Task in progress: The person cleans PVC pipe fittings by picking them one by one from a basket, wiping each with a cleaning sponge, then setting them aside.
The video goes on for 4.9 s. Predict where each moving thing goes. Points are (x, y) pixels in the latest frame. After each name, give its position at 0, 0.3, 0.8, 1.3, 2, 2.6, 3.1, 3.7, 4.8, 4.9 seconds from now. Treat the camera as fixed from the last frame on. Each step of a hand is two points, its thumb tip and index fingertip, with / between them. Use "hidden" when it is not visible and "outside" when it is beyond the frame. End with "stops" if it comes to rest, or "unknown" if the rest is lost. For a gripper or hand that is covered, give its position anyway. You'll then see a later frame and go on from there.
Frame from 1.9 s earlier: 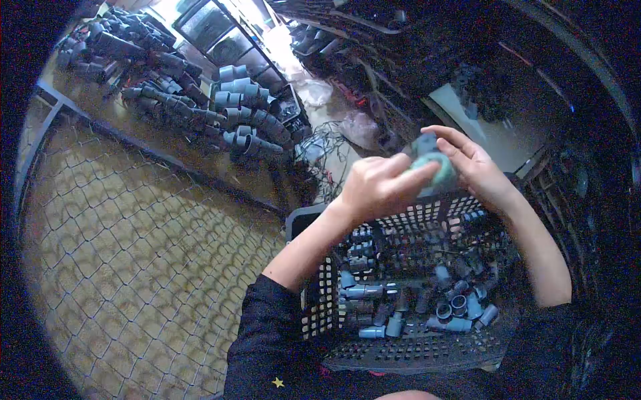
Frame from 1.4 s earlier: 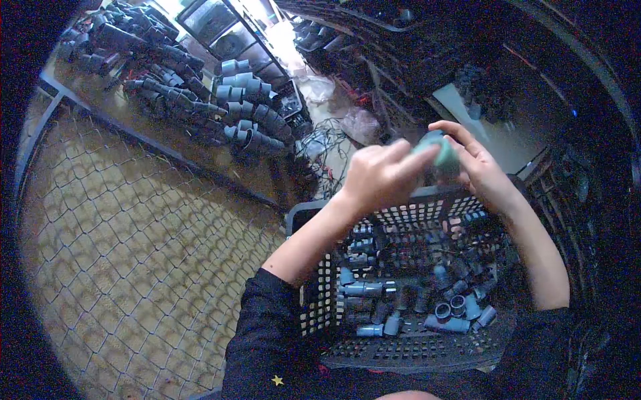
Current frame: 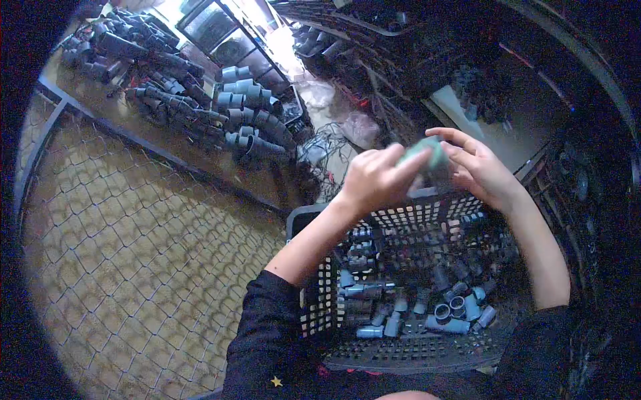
green cleaning cloth: (425, 155) (432, 159) (435, 168) (446, 176) (434, 157) (436, 159) (435, 164) (434, 169) (393, 151) (401, 149)
gray PVC pipe fitting: (437, 160) (438, 148) (448, 156) (440, 157) (448, 146) (470, 145) (486, 136) (500, 128) (505, 125) (505, 125)
left hand: (414, 169)/(429, 150) (416, 173)/(432, 153) (421, 181)/(438, 163) (428, 189)/(446, 169) (415, 171)/(430, 150) (420, 177)/(431, 153) (417, 178)/(430, 158) (417, 181)/(431, 164) (390, 164)/(388, 141) (396, 158)/(398, 138)
right hand: (445, 146)/(430, 137) (449, 141)/(435, 134) (451, 142)/(442, 136) (448, 144)/(432, 149) (451, 142)/(441, 133) (464, 155)/(472, 140) (495, 127)/(499, 117) (495, 147)/(500, 140) (426, 234)/(432, 227) (444, 249)/(451, 230)

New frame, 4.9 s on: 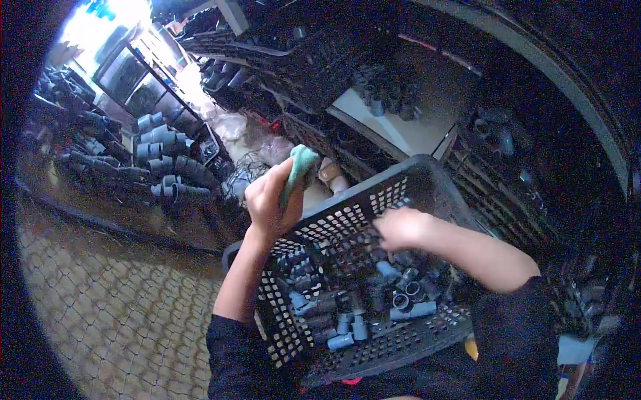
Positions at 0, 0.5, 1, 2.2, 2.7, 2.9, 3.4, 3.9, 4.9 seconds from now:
green cleaning cloth: (301, 166) (321, 170) (369, 186) (381, 196) (370, 182) (381, 196) (376, 189) (375, 193) (329, 170)
gray PVC threaded adapter: hidden hidden (395, 159) (381, 176) (385, 185) (375, 177) (366, 175) (375, 178) (371, 161)
left hand: (297, 176)/(296, 156) (315, 183)/(317, 161) (352, 204)/(368, 183) (365, 216)/(387, 193) (357, 202)/(370, 177) (367, 218)/(385, 195) (359, 208)/(374, 184) (359, 211)/(373, 184) (334, 185)/(325, 158)
right hand: (378, 245)/(381, 225) (394, 272)/(374, 259) (405, 128)/(375, 151) (392, 140)/(369, 166) (392, 145)/(370, 170) (380, 150)/(365, 170) (370, 155)/(366, 167) (376, 154)/(373, 174) (387, 151)/(375, 169)

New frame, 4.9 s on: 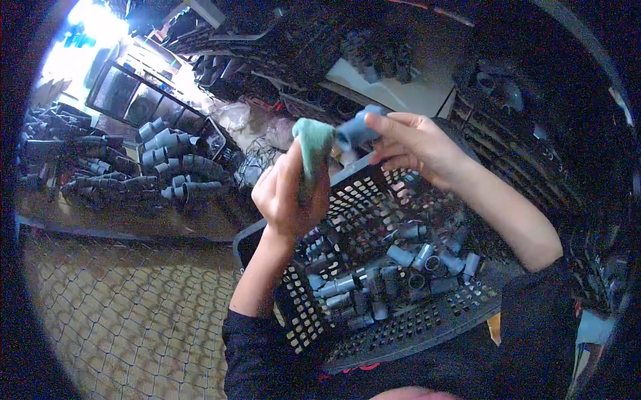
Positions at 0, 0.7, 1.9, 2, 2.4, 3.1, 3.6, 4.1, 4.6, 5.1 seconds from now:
green cleaning cloth: (312, 145) (322, 131) (345, 145) (326, 129) (353, 154) (348, 149) (351, 148) (324, 130) (327, 134) (350, 143)
gray PVC threaded adapter: (360, 128) (350, 139) (345, 131) (354, 136) (341, 135) (342, 132) (350, 133) (351, 141) (356, 137) (336, 124)
left hand: (322, 160)/(304, 132) (319, 153)/(315, 125) (337, 166)/(338, 135) (328, 160)/(325, 128) (345, 176)/(351, 144) (338, 175)/(345, 147) (343, 181)/(345, 142) (328, 162)/(316, 126) (331, 162)/(322, 131) (347, 169)/(349, 139)
right hand: (373, 114)/(368, 137) (365, 130)/(347, 151) (375, 117)/(350, 153) (376, 117)/(347, 155) (371, 119)/(345, 163) (379, 121)/(383, 188) (367, 153)/(353, 150) (366, 126)/(334, 148) (366, 131)/(341, 142) (375, 114)/(337, 133)

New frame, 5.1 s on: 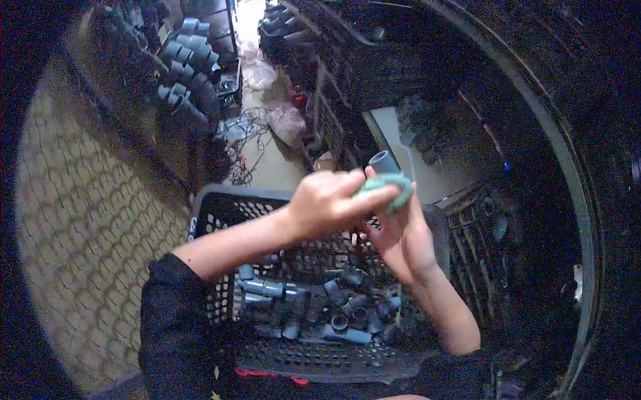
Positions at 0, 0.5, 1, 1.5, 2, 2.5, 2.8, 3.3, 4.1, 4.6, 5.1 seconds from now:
green cleaning cloth: (388, 190) (385, 190) (395, 193) (391, 190) (392, 200) (392, 190) (392, 192) (389, 193) (386, 191) (386, 190) (375, 177)
gray PVC threaded adapter: (386, 167) (394, 170) (407, 177) (390, 171) (396, 179) (396, 163) (392, 170) (388, 170) (392, 165) (388, 170) (393, 175)
left hand: (368, 206)/(393, 187) (366, 201)/(391, 194) (363, 211)/(393, 191) (383, 215)/(389, 181) (370, 227)/(388, 193) (373, 218)/(387, 182) (374, 217)/(388, 185) (370, 221)/(383, 182) (367, 218)/(380, 181) (365, 218)/(378, 180) (358, 203)/(372, 162)
right hand: (419, 183)/(380, 174) (426, 171)/(379, 165) (433, 185)/(408, 177) (398, 206)/(392, 184) (418, 195)/(399, 189) (400, 198)/(395, 175) (410, 196)/(394, 181) (401, 198)/(390, 179) (393, 196)/(393, 169) (408, 191)/(386, 185) (391, 196)/(390, 180)

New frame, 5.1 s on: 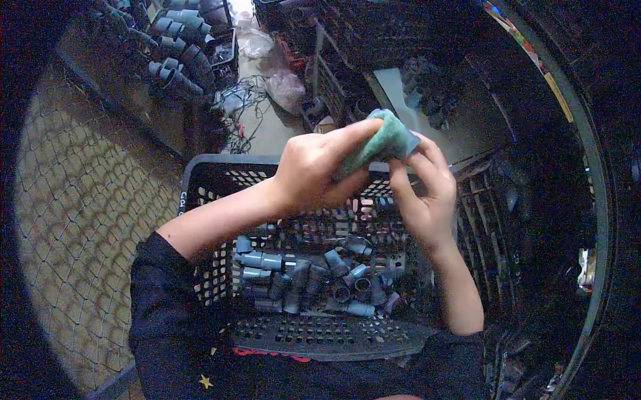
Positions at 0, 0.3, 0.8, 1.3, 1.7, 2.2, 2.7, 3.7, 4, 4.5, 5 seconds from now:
green cleaning cloth: (381, 139) (368, 131) (359, 131) (370, 157) (368, 165) (361, 156) (371, 150) (384, 178) (364, 153) (360, 101) (358, 123)
gray PVC threaded adapter: (401, 138) (414, 133) (405, 139) (406, 155) (413, 151) (421, 152) (411, 162) (425, 158) (421, 144) (418, 115) (438, 125)
left hand: (361, 168)/(377, 122) (355, 157)/(369, 113) (355, 144)/(369, 136) (353, 171)/(376, 145) (359, 175)/(378, 159) (356, 147)/(371, 157) (353, 165)/(377, 146) (386, 171)/(397, 178) (359, 141)/(371, 153) (350, 105)/(362, 105) (353, 123)/(358, 124)
right hand: (398, 161)/(397, 143) (429, 143)/(410, 136) (418, 154)/(403, 139) (430, 140)/(412, 137) (428, 149)/(426, 118) (456, 141)/(417, 124) (383, 180)/(399, 138) (419, 162)/(420, 128) (416, 151)/(425, 115) (400, 119)/(423, 109) (424, 137)/(438, 128)

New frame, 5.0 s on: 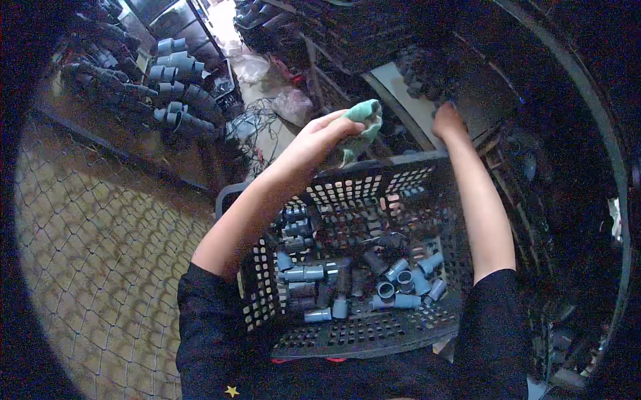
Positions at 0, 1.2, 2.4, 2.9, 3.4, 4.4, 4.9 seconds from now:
green cleaning cloth: (363, 124) (350, 124) (352, 131) (347, 132) stops
gray PVC threaded adapter: (444, 105) (421, 102) hidden hidden hidden hidden hidden
left hand: (357, 125)/(364, 125) (349, 123)/(355, 120) (351, 129)/(357, 129) (346, 130)/(352, 129) stops
right hand: (433, 120)/(445, 108) (412, 111)/(426, 104) (410, 99)/(421, 104) (382, 89)/(378, 82) (409, 94)/(407, 82) (420, 98)/(413, 84) (421, 100)/(414, 85)

